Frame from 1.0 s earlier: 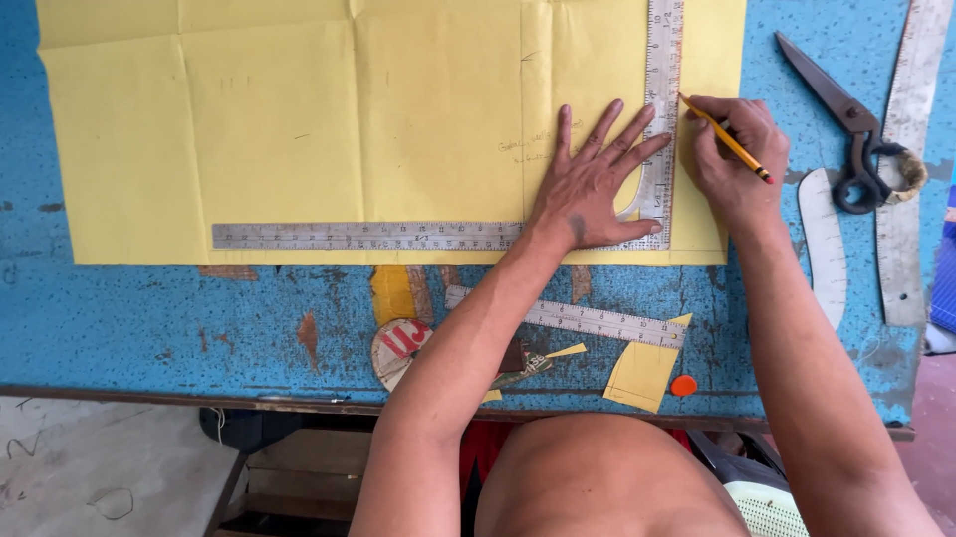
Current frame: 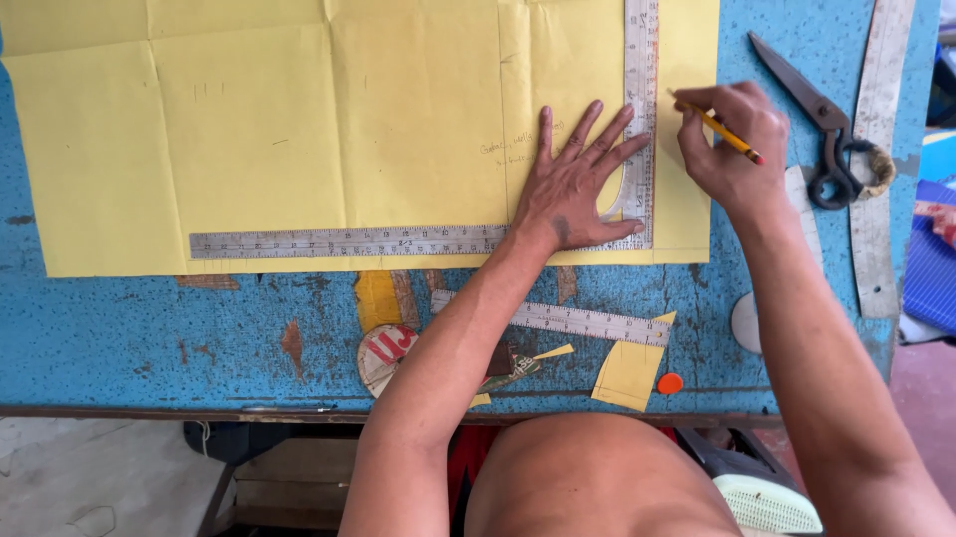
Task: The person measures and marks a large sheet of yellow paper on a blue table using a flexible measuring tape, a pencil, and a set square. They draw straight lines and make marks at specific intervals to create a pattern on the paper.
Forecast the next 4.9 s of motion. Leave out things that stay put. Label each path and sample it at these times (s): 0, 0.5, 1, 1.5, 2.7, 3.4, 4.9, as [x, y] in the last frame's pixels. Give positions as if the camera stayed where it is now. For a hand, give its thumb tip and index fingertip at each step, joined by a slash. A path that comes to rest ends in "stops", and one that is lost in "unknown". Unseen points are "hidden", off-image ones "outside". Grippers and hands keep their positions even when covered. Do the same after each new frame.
metal L-shaped set square: [456, 239] [455, 240] [400, 241] [216, 242] [219, 248] [224, 247] [218, 241]
yellow pencil: [719, 128] [717, 132] [697, 164] [653, 100] [377, 137] [396, 107] [427, 310]
left hand: [641, 229]/[651, 134] [639, 228]/[649, 135] [566, 228]/[563, 131] [375, 230]/[363, 143] [372, 243]/[361, 158] [372, 243]/[362, 160] [371, 237]/[358, 149]
right hand: [691, 116]/[676, 100] [695, 110]/[683, 95] [682, 140]/[676, 119] [644, 128]/[633, 128] [366, 126]/[353, 105] [387, 88]/[399, 116] [414, 306]/[435, 276]

